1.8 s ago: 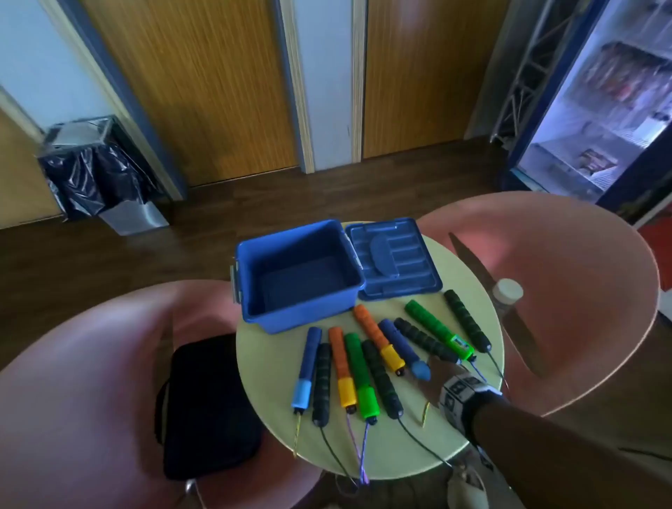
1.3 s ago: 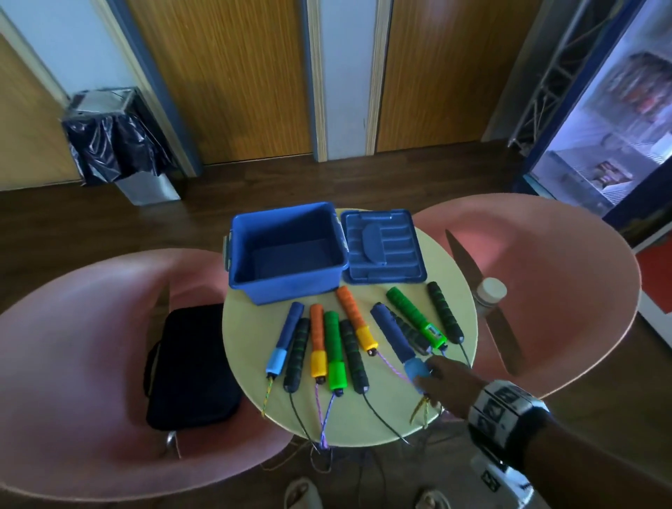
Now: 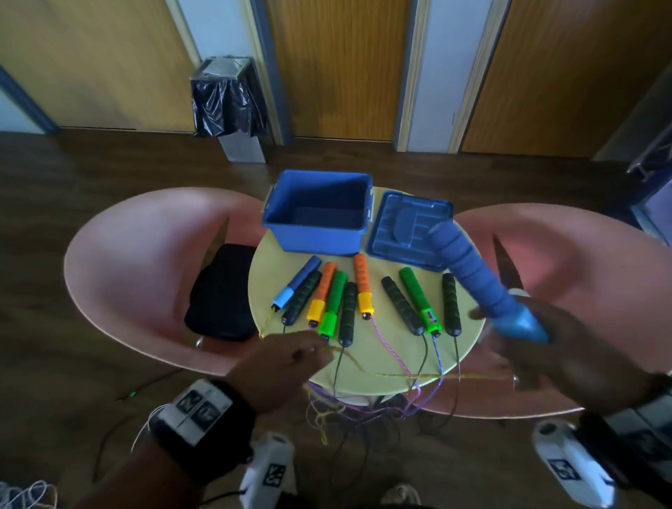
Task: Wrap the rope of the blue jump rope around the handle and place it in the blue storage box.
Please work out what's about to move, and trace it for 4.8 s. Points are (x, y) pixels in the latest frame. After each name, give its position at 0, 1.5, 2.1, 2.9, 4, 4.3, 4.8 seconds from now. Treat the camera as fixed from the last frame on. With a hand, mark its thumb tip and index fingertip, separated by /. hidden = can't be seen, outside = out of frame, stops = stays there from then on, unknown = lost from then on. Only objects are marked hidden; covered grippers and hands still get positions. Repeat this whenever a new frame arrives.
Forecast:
blue jump rope with yellow cord: (491, 294) (475, 200) (556, 226) (477, 248) (403, 268) (421, 273) (416, 287)
left hand: (335, 352)/(325, 359) (353, 346)/(371, 331) (339, 347)/(333, 373) (302, 365)/(291, 386) (295, 371)/(296, 381) (313, 374)/(308, 390) (363, 374)/(356, 384)
right hand: (513, 345)/(494, 310) (445, 261)/(422, 244) (512, 272)/(501, 261) (437, 295)/(429, 265) (378, 307)/(372, 292) (392, 309)/(388, 295) (403, 323)/(397, 311)

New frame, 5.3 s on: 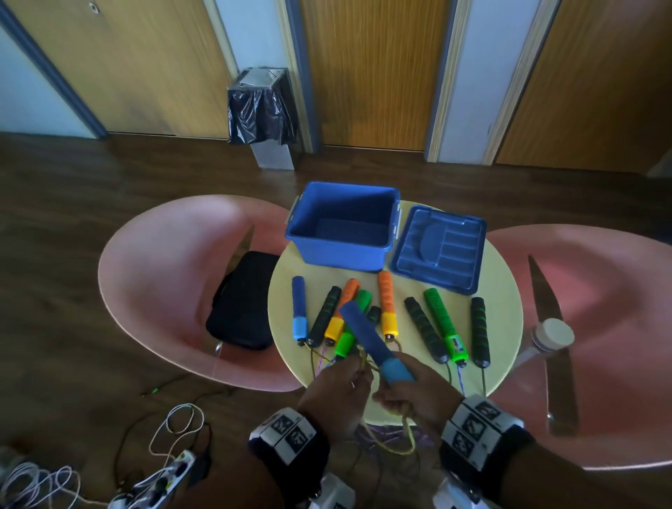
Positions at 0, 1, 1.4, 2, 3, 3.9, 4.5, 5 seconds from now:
blue jump rope with yellow cord: (380, 352) (374, 369) (383, 360) (421, 363) (424, 375) (420, 460) (457, 421) (446, 402)
black jump rope with foam handles: (324, 317) (324, 317) (315, 307) (314, 294) (327, 293) stops
left hand: (368, 372)/(360, 387) (320, 371)/(302, 390) (294, 354)/(295, 355) (283, 323)/(285, 323) (292, 376)/(299, 361) (328, 451)/(319, 437) (366, 443)/(354, 433) (427, 471)/(424, 440)
right hand: (375, 398)/(373, 364) (367, 414)/(356, 401) (391, 413)/(377, 401) (430, 418)/(419, 403) (431, 425)/(426, 417) outside/(438, 479) (476, 486)/(455, 465) (485, 481)/(460, 454)

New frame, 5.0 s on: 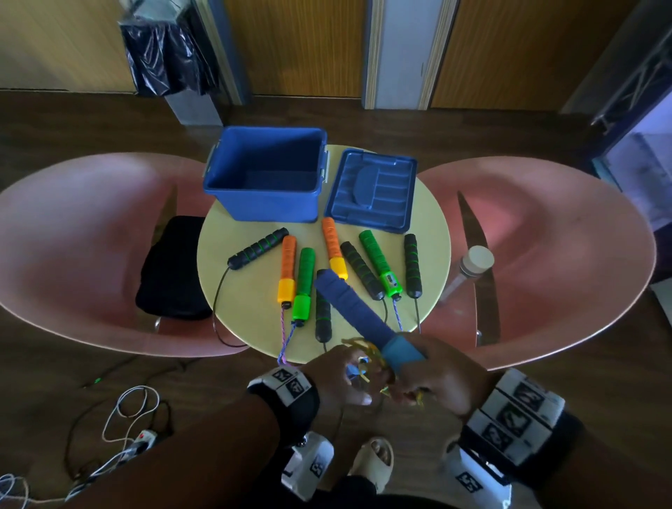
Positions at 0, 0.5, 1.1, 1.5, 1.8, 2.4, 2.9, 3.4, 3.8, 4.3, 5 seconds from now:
blue jump rope with yellow cord: (376, 332) (448, 250) (449, 283) (444, 317) (447, 308) (428, 262) (411, 216) (294, 213) (195, 162) (261, 133) (411, 165)
left hand: (367, 396)/(364, 370) (378, 385)/(368, 362) (384, 354)/(396, 336) (435, 328)/(456, 285) (439, 319)/(471, 281) unknown
right hand: (402, 390)/(383, 372) (475, 326)/(432, 301) (451, 328)/(461, 336) (456, 339)/(423, 351) (460, 267)/(432, 285) unknown

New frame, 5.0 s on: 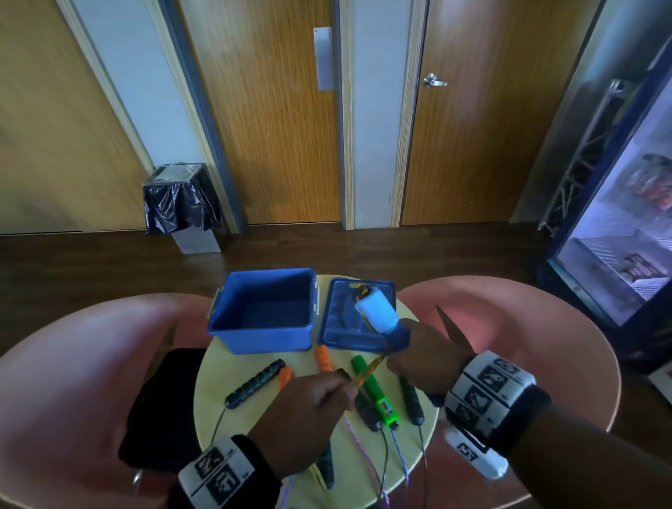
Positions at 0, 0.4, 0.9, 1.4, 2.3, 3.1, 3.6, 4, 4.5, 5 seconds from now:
blue jump rope with yellow cord: (384, 321) (394, 361) (372, 442) (416, 344) (354, 400) (374, 369) (376, 324) (364, 316) (358, 312) (348, 325)
left hand: (352, 384)/(347, 406) (391, 403)/(361, 420) (371, 351)/(363, 367) (372, 379)/(362, 387) (376, 380)/(360, 372) (342, 270)/(364, 293) (396, 351)/(391, 371) (404, 335)/(388, 351) (390, 322)/(393, 357) (367, 336)/(384, 356)
right hand: (394, 356)/(392, 349) (420, 365)/(413, 348) (414, 438)/(396, 407) (439, 365)/(432, 342) (383, 369)/(378, 359) (414, 401)/(402, 364) (388, 352)/(394, 321) (381, 329)/(392, 308) (373, 326)/(386, 299) (379, 360)/(391, 331)

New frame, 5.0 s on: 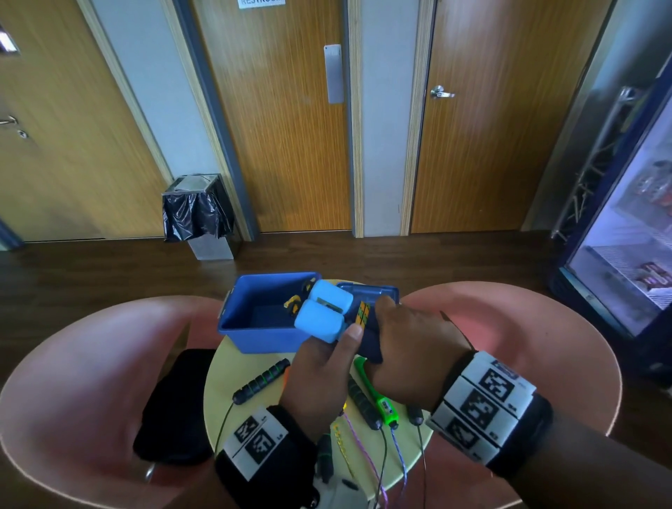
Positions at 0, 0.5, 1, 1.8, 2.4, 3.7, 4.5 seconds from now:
blue jump rope with yellow cord: (340, 317) (342, 305) (340, 387) (358, 284) (394, 279) (344, 383) (353, 383)
left hand: (356, 326)/(372, 344) (351, 337)/(368, 342) (294, 291)/(307, 304) (315, 298)/(327, 304) (364, 311)/(372, 349) (355, 321)/(358, 318) (364, 306)/(361, 306)
right hand: (369, 350)/(380, 323) (362, 343)/(375, 320) (380, 410)/(380, 381) (382, 328)/(385, 293) (391, 339)/(361, 317) (388, 367)/(373, 346) (405, 379)/(394, 358)

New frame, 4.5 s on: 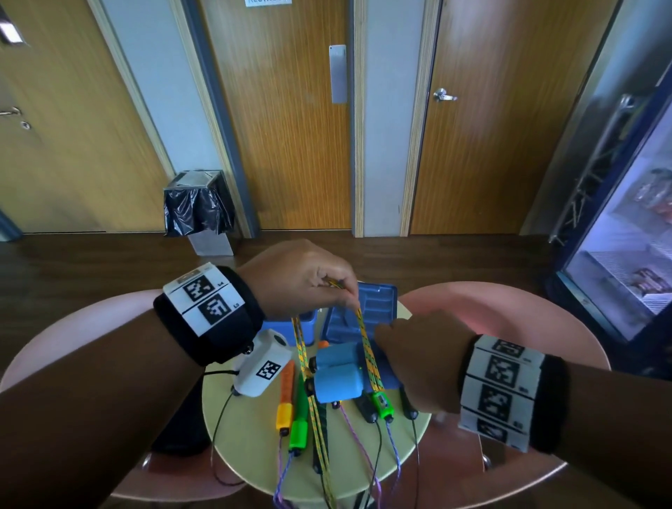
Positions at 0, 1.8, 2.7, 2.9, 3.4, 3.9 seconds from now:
blue jump rope with yellow cord: (352, 369) (350, 302) (364, 280) (367, 317) (362, 347) (353, 285)
left hand: (365, 296)/(361, 297) (366, 307)/(371, 309) (379, 316)/(365, 335) (372, 311)/(355, 318) (372, 302)/(369, 309) (370, 311)/(371, 303)
right hand: (401, 368)/(392, 348) (383, 334)/(388, 298) (404, 287)/(399, 276) (396, 308)/(394, 305) (404, 340)/(389, 320) (384, 301)/(394, 269)

